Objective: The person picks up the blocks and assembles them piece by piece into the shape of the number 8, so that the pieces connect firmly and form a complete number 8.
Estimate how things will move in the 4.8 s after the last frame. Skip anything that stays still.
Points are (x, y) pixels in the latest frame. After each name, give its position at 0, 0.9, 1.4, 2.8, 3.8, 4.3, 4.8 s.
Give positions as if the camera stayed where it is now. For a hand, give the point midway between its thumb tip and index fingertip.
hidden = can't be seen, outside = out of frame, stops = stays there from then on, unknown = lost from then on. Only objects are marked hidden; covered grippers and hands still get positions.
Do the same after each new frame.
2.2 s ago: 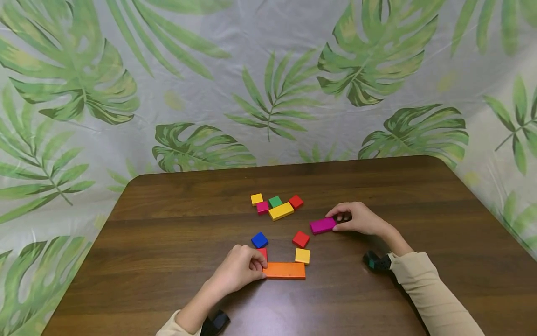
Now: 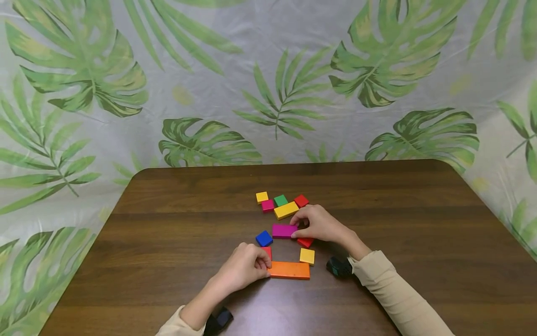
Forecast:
yellow square block: (262, 197) (262, 197) (262, 197) (262, 197) (262, 197) (260, 199) (252, 207)
left hand: (273, 271) (273, 271) (272, 268) (251, 222) (265, 196) (263, 200) (255, 207)
right hand: (294, 231) (297, 230) (309, 251) (308, 264) stops

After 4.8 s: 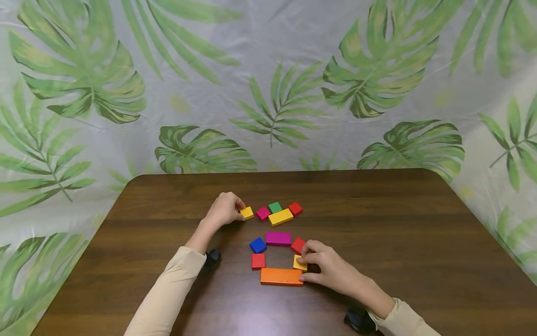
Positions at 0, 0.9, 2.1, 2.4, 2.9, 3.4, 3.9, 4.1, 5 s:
yellow square block: (247, 213) (236, 246) (250, 290) (254, 289) stops
left hand: (250, 213) (236, 247) (249, 288) (253, 290) (256, 290) (257, 290) (257, 288) (255, 283) (254, 223)

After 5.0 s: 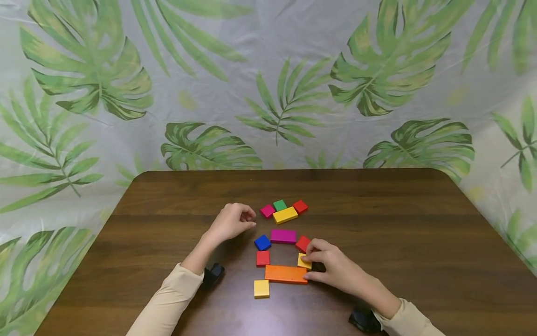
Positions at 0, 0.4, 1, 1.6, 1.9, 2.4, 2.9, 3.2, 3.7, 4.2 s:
pink square block: (268, 211) (268, 211) (267, 212) (252, 221) (242, 231) (231, 254) (231, 287) (239, 307) (254, 316) (262, 312)
left hand: (259, 220) (271, 209) (270, 211) (254, 221) (245, 231) (233, 254) (232, 286) (241, 303) (256, 312) (264, 308)

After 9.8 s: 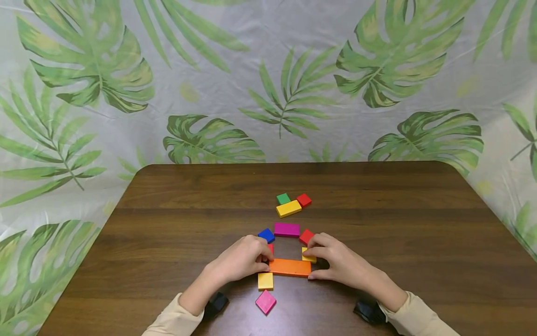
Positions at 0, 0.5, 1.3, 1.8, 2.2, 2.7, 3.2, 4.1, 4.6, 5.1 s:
red square block: (305, 200) (305, 200) (305, 200) (305, 200) (304, 201) (305, 203) (311, 203) (334, 222) (338, 243) (338, 260)
right hand: (308, 266) (307, 266) (308, 257) (315, 211) (308, 198) (312, 201) (316, 206) (338, 228) (343, 248) (345, 265)

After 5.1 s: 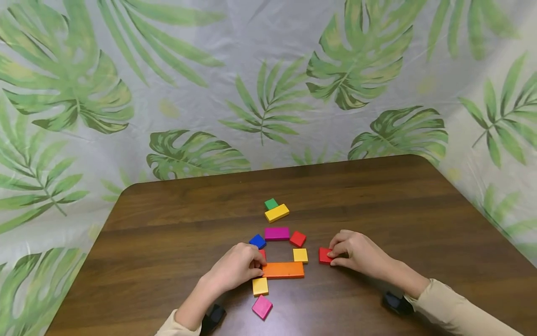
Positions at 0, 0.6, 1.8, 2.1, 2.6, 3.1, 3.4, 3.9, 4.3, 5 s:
red square block: (326, 256) (321, 276) (303, 283) stops
right hand: (332, 260) (329, 281) (312, 287) (312, 285) (310, 286) (306, 262) (301, 234) (287, 209) (276, 201) (274, 202)

